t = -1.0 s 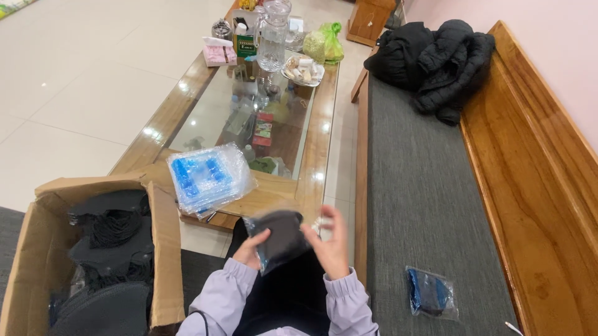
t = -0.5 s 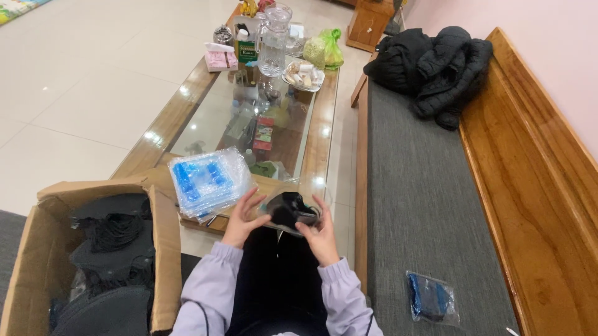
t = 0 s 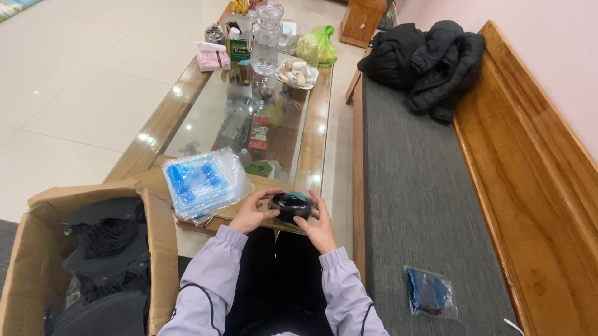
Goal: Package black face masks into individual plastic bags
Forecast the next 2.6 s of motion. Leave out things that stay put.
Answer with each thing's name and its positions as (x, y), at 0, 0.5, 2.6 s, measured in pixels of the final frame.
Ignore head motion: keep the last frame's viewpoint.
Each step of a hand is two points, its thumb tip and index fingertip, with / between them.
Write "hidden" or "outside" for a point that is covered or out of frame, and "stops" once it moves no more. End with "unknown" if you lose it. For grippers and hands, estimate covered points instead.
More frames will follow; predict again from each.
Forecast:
black face masks in a clear plastic bag: (291, 206) (297, 210) (426, 280)
left hand: (283, 213)/(281, 188) (287, 222)/(283, 200) (281, 260)/(280, 240)
right hand: (292, 218)/(309, 189) (289, 222)/(302, 203) unknown

